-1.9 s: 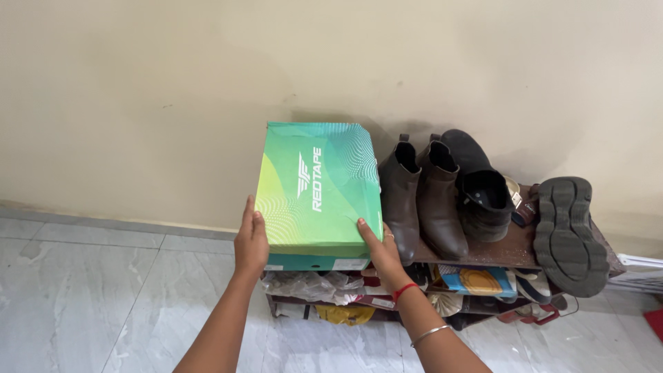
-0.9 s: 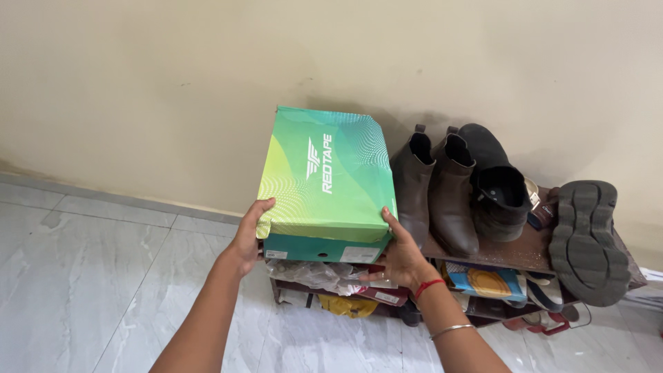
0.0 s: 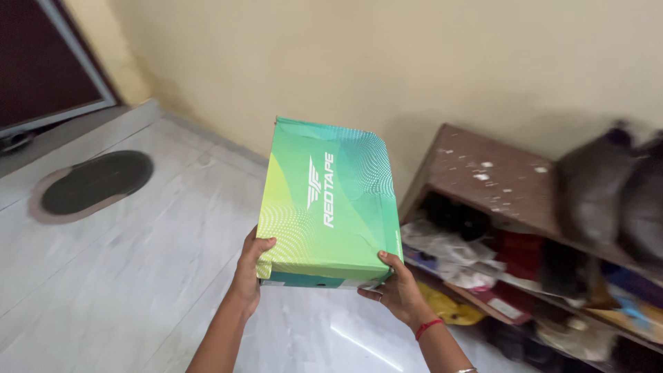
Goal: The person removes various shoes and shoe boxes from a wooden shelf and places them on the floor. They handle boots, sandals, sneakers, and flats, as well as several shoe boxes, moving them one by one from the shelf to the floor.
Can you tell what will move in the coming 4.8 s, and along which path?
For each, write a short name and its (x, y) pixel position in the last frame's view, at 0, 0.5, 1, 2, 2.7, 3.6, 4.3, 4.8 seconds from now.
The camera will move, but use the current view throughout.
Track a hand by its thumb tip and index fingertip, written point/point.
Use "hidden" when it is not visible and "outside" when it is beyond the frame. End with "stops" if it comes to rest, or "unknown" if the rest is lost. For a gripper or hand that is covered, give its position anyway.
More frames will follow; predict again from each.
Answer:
green Redtape shoe box: (328, 202) (275, 266) (284, 293) stops
brown ankle boot: (590, 189) (590, 189) (590, 189) (590, 189) (590, 189) (590, 189) (616, 180) (619, 190)
brown ankle boot: (642, 205) (642, 205) (642, 205) (642, 205) (642, 205) (642, 205) outside outside
left hand: (272, 240)/(272, 222) (241, 302)/(243, 289) (255, 316)/(260, 310) (283, 316)/(265, 296) (348, 297)/(338, 258) (636, 223)/(630, 180) (645, 172)/(635, 136) outside/(661, 149)
right hand: (384, 254)/(376, 255) (316, 287)/(317, 284) (313, 308)/(317, 305) (317, 326)/(343, 298) (381, 297)/(390, 271) outside outside outside

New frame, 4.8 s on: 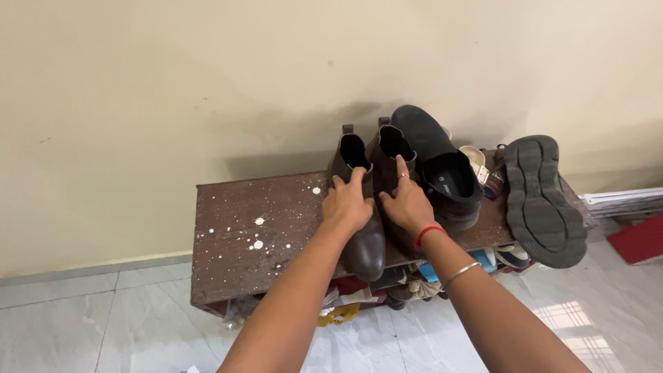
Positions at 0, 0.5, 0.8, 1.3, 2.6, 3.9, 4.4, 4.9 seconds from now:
brown ankle boot: (357, 205) (296, 231) (228, 221) (260, 222) (263, 285) outside outside outside
brown ankle boot: (398, 186) (362, 206) (311, 237) (321, 220) (319, 261) outside outside outside
left hand: (372, 202)/(361, 169) (294, 199)/(286, 184) (212, 212)/(218, 204) (231, 205)/(244, 203) (280, 300)/(274, 298) outside outside outside
right hand: (382, 198)/(403, 156) (356, 198)/(370, 188) (334, 225)/(333, 212) (355, 209)/(347, 206) (328, 299)/(323, 282) outside outside outside

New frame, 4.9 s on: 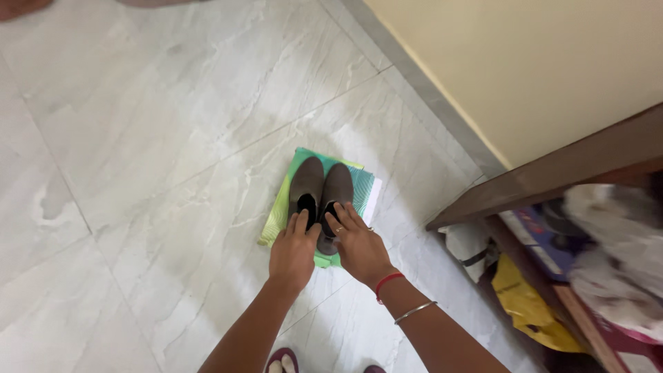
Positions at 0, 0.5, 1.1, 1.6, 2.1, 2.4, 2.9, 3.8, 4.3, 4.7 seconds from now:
left hand: (303, 245)/(316, 225) (461, 294)/(494, 254) unknown
right hand: (341, 245)/(328, 213) (563, 311)/(546, 254) unknown

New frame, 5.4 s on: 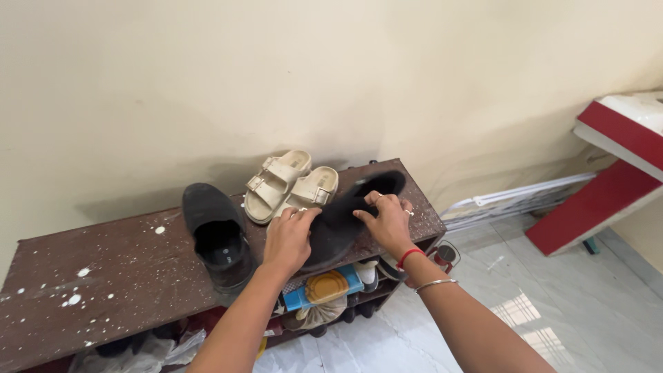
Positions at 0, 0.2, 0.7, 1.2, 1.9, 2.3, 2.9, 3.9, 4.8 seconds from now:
black chunky slip-on shoe: (220, 238) (220, 238) (220, 238) (220, 238) (194, 248) (198, 243) (108, 316) outside outside
black chunky slip-on shoe: (350, 220) (345, 239) (258, 213) (119, 246) (109, 272) (122, 268) (5, 368) outside outside
left hand: (307, 232)/(318, 210) (307, 225)/(312, 206) (300, 251)/(286, 204) (124, 251)/(111, 230) (146, 260)/(131, 249) (162, 314)/(146, 297) outside outside outside
right hand: (357, 214)/(368, 204) (353, 212)/(366, 210) (301, 184)/(302, 191) (164, 203)/(154, 210) (206, 303)/(194, 266) (217, 303)/(207, 278) outside outside outside

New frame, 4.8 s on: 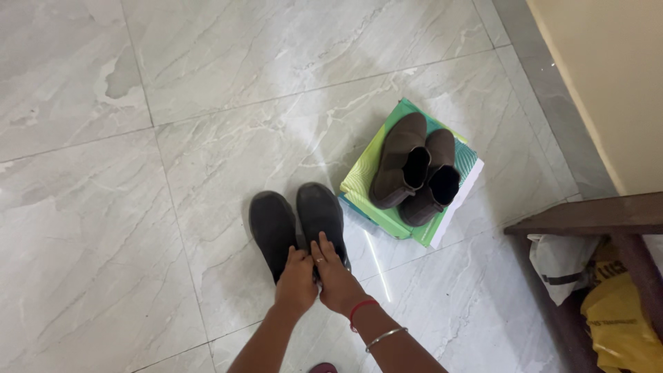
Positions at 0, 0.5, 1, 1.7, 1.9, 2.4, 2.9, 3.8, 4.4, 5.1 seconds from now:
black chunky slip-on shoe: (322, 226) (309, 239) stops
black chunky slip-on shoe: (276, 234) (264, 255) stops
left hand: (313, 280)/(313, 260) (355, 292)/(356, 269) outside unknown
right hand: (327, 281)/(310, 240) (380, 308)/(368, 245) outside unknown

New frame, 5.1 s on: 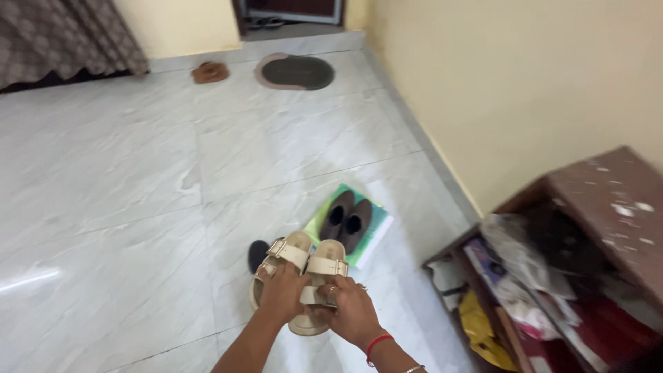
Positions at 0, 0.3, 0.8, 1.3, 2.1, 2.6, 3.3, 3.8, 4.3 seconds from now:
beige buckle sandal: (278, 269) (273, 270) (250, 273) (211, 314) (211, 318) (211, 318) hidden hidden hidden
beige buckle sandal: (320, 285) (309, 278) (282, 273) (242, 293) (235, 302) (235, 302) hidden hidden hidden
left hand: (304, 315)/(307, 285) (297, 301)/(298, 278) (270, 295)/(272, 275) (234, 323)/(233, 309) (262, 302)/(261, 285) (348, 270)/(360, 261) (535, 293)/(556, 289) (548, 298)/(552, 274) (570, 280)/(562, 270)
right hand: (318, 315)/(320, 296) (310, 293)/(305, 281) (282, 288)/(275, 278) (248, 311)/(238, 307) (267, 309)/(263, 283) (362, 282)/(363, 265) (545, 327)/(554, 314) (571, 335)/(587, 319) (564, 311)/(591, 297)

